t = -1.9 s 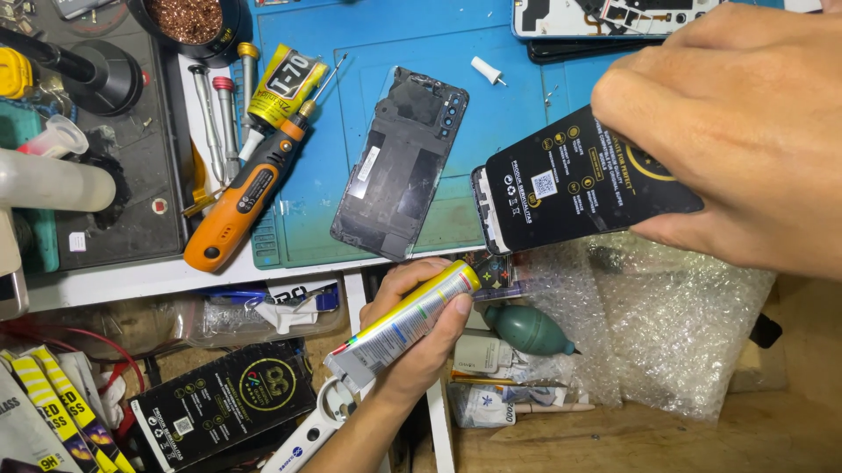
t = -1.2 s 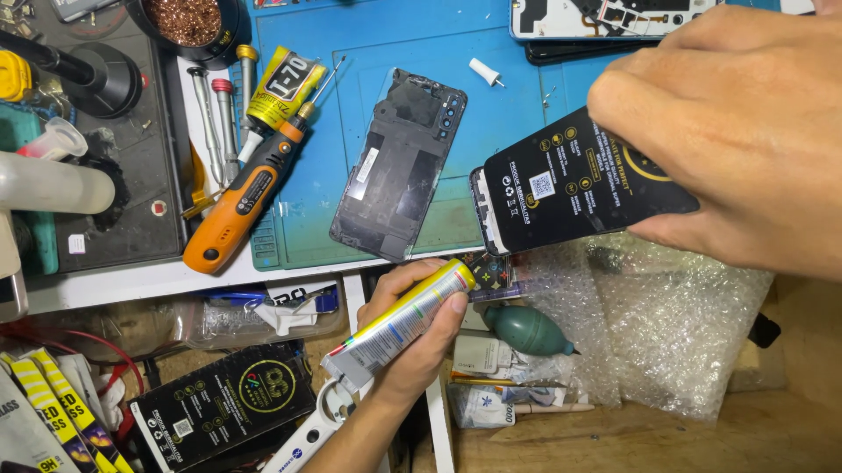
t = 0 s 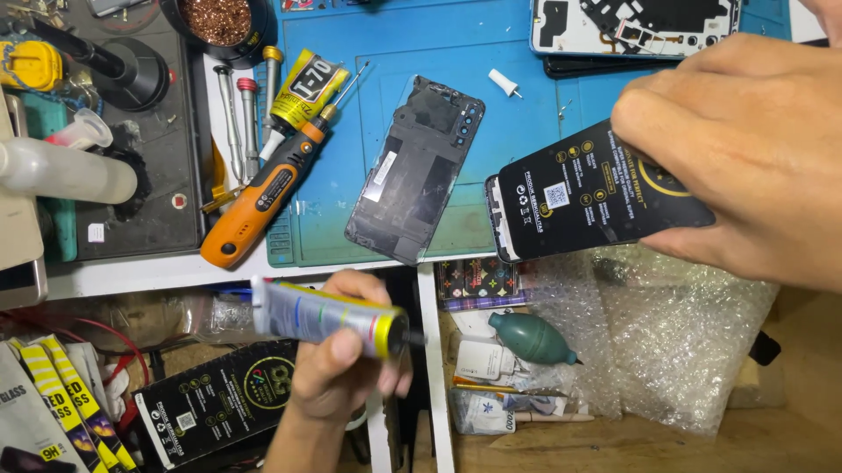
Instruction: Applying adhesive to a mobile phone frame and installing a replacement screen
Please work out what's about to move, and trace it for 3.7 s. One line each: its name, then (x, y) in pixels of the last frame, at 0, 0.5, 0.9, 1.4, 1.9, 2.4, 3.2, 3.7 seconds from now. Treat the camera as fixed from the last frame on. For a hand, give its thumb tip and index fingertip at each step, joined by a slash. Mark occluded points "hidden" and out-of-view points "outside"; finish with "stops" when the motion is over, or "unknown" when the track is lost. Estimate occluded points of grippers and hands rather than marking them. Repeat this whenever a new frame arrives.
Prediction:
silver and yellow adhesive tube: (329, 317) (96, 310) (352, 132) (390, 100) (397, 99) (392, 98) (394, 102) (399, 105)
replacement screen with black printed cover: (605, 187) (603, 189) (604, 182) (612, 177) (617, 175) stops
left hand: (354, 343)/(381, 303) (167, 320)/(176, 251) (436, 142)/(425, 127) (464, 133)/(450, 137) (471, 138)/(444, 151) (462, 138)/(450, 142) (467, 150)/(446, 150) (468, 158)/(453, 149)
right hand: (662, 245)/(662, 138) (652, 244)/(658, 145) (631, 230)/(667, 154) (651, 231)/(688, 148) (652, 229)/(706, 148) (657, 228)/(696, 147) (644, 225)/(690, 140) (646, 225)/(692, 143)

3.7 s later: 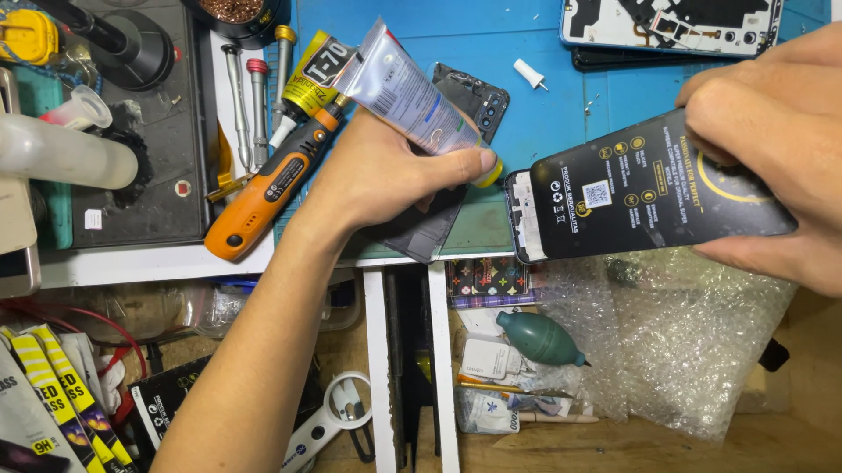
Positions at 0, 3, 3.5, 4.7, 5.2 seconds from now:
silver and yellow adhesive tube: (417, 102) (315, 355) (317, 273) (409, 190) (409, 189)
replacement screen with black printed cover: (651, 185) (685, 183) (666, 184) (657, 188) (656, 187)
left hand: (489, 162)/(472, 151) (364, 356)/(399, 324) (404, 263)/(397, 216) (480, 189)/(462, 171) (479, 191)/(463, 179)
right hand: (676, 240)/(736, 156) (707, 240)/(776, 154) (706, 245)/(750, 157) (679, 252)/(718, 153) (692, 265)/(728, 164)

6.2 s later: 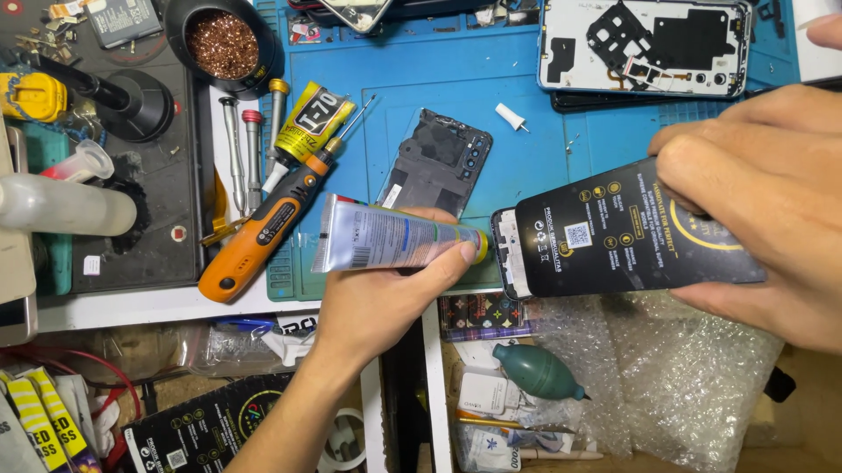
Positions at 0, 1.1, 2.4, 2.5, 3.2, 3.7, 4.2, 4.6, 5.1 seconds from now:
silver and yellow adhesive tube: (399, 239) (401, 240) (406, 251) (405, 250) (409, 255) (411, 260) (414, 267) stops
left hand: (468, 245)/(457, 236) (472, 249)/(456, 239) (474, 267)/(464, 252) (473, 265)/(463, 250) (477, 273)/(470, 258) (481, 278)/(472, 265) (484, 288)/(474, 269) (484, 293)/(475, 272) (483, 302)/(478, 283)
right hand: (666, 294)/(681, 203) (661, 292)/(677, 201) (675, 293)/(684, 184) (673, 291)/(682, 182) (671, 292)/(686, 184) (669, 290)/(684, 186) (669, 294)/(688, 189) (671, 295)/(687, 190) (677, 296)/(694, 190)

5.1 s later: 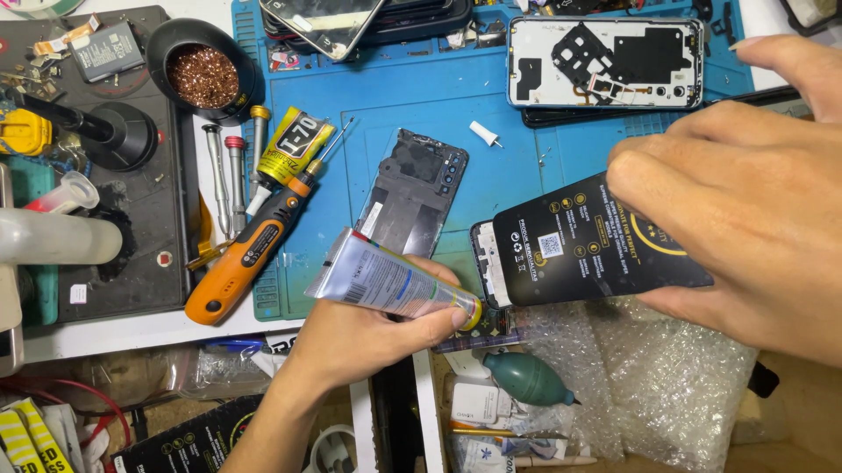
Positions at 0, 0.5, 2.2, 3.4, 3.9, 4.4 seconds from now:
silver and yellow adhesive tube: (392, 285) (377, 281) (98, 444) hidden hidden hidden
replacement screen with black printed cover: (599, 242) (593, 240) hidden (602, 219) (600, 215) (599, 212)
left hand: (460, 311)/(456, 292) (429, 330)/(422, 342) (39, 451)/(44, 455) (151, 405)/(149, 363) (113, 421)/(115, 401) (107, 394)/(104, 381)

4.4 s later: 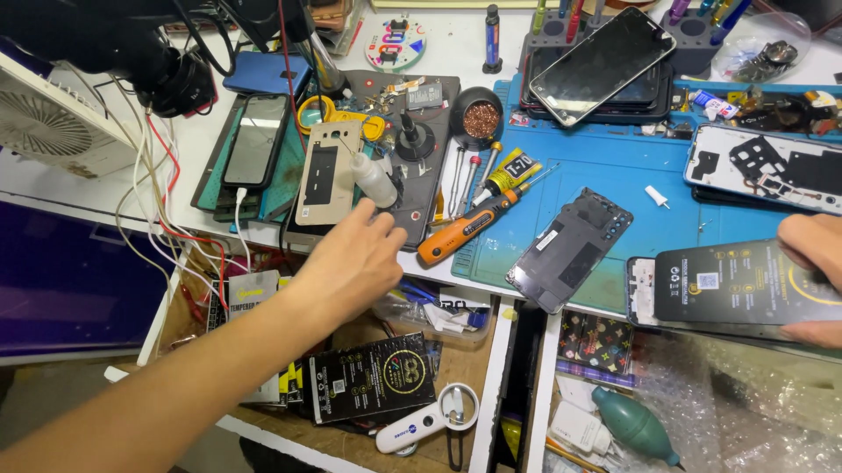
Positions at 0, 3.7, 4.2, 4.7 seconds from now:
left hand: (377, 276)/(373, 270) (367, 241)/(361, 220) (370, 238)/(365, 219) (386, 250)/(388, 238)

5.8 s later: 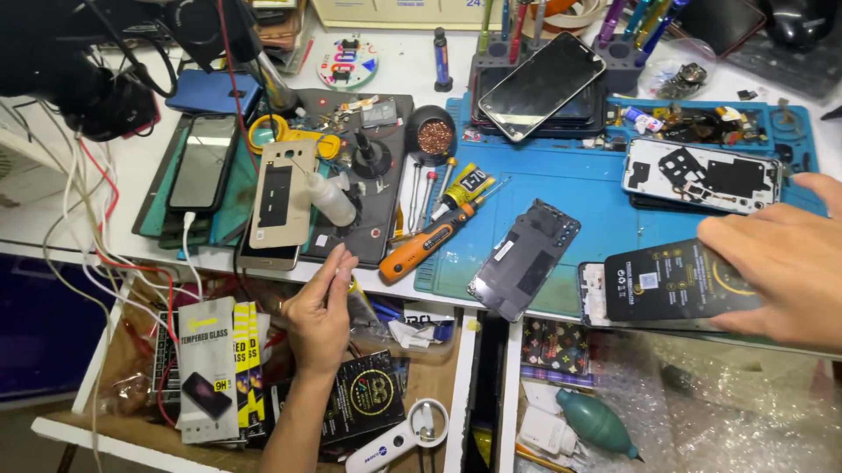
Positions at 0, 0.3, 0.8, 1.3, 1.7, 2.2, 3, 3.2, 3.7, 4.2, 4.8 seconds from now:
replacement screen with black printed cover: (680, 280) (680, 283) (672, 284) (691, 282) (710, 279) (705, 267) (702, 268) (720, 272) (729, 275) (739, 279) (719, 291)
left hand: (349, 272)/(340, 247) (344, 278)/(332, 247) (574, 348)/(559, 243) (689, 327)/(712, 171) (707, 335)/(719, 171) (685, 320)/(670, 173) (686, 322)/(664, 183) (709, 325)/(682, 183) (703, 326)/(709, 181) (705, 332)/(731, 185) (697, 341)/(720, 185)
right hand: (713, 332)/(718, 256) (712, 339)/(720, 262) (708, 332)/(728, 266) (691, 324)/(711, 257) (694, 334)/(726, 246) (840, 380)/outside (792, 384)/(813, 367) (785, 383)/(810, 358) (811, 376)/(837, 357) (836, 342)/outside (718, 331)/(709, 268)

